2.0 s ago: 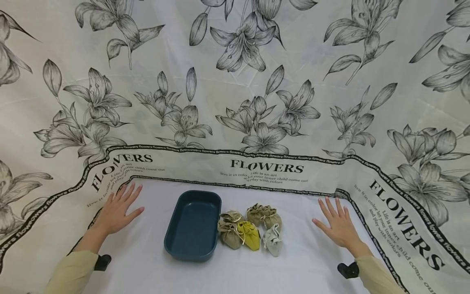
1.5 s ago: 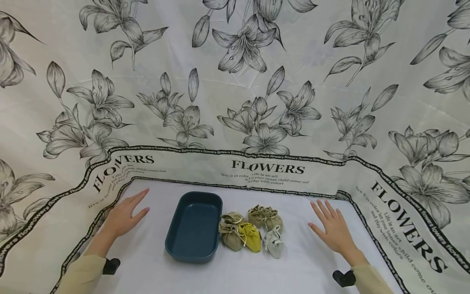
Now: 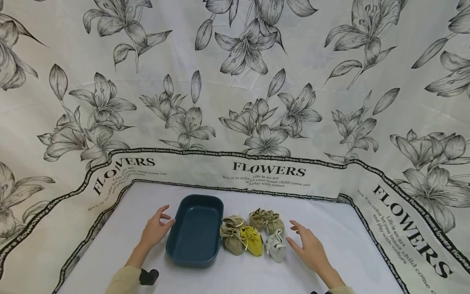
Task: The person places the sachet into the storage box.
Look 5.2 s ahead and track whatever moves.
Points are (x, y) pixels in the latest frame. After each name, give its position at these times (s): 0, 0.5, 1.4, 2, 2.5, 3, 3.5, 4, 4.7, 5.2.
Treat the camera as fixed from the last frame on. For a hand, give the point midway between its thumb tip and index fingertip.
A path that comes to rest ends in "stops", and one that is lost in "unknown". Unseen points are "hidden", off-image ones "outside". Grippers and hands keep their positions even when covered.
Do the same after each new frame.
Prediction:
pale gray drawstring sachet: (276, 247) (276, 247) (276, 247) (275, 246) (275, 246) (275, 246) (275, 247) (275, 246) (266, 238) (258, 232)
right hand: (295, 228) (291, 232) (284, 241) (281, 242) (281, 242) (282, 242) (281, 243) (278, 242) (271, 236) (265, 230)

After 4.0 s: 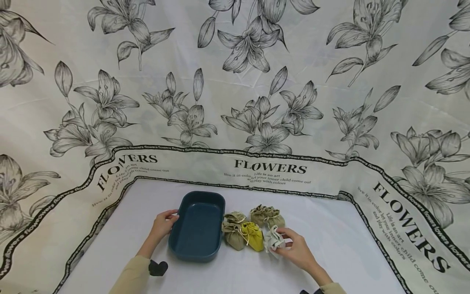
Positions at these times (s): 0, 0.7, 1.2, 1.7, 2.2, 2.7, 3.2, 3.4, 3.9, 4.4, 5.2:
pale gray drawstring sachet: (276, 243) (268, 235) (260, 228) (250, 220) (229, 207) (214, 199) (200, 196) (197, 198) (196, 201) (192, 204) (191, 205)
right hand: (280, 238) (273, 233) (266, 226) (255, 216) (235, 204) (219, 195) (206, 193) (202, 193) (203, 197) (200, 201) (199, 203)

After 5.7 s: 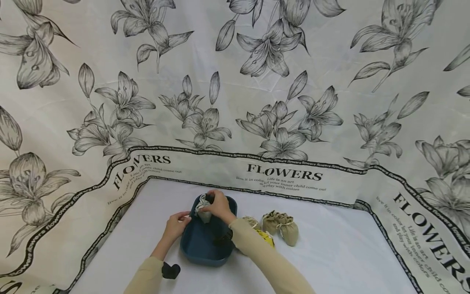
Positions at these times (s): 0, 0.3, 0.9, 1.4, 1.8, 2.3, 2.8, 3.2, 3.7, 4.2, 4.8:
right hand: (212, 201) (217, 197) (231, 197) (249, 202) (262, 213) (275, 229) (274, 236) (271, 237) (270, 239) stops

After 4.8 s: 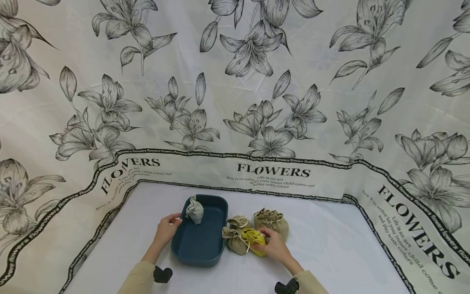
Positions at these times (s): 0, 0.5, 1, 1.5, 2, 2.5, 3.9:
yellow drawstring sachet: (255, 241) (257, 242) (259, 232) (247, 215) (228, 204) (218, 199) (209, 209)
right hand: (260, 238) (262, 239) (263, 229) (252, 213) (235, 201) (227, 197) (218, 204)

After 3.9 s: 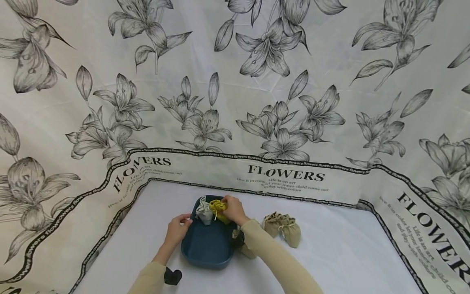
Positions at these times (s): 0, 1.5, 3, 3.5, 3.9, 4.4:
right hand: (228, 206) (248, 200) (254, 238) (251, 241) stops

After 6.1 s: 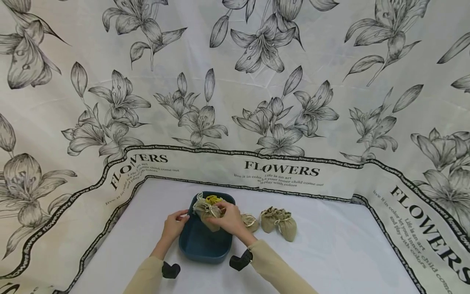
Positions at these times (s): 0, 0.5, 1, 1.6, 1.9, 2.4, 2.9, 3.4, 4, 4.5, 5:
beige burlap drawstring sachet: (209, 215) (205, 216) (201, 217) (198, 220) (198, 218) (197, 219) stops
right hand: (217, 212) (214, 214) (210, 216) (207, 222) (206, 220) (206, 221) (211, 221) (224, 208) (246, 203) (249, 211) (248, 219)

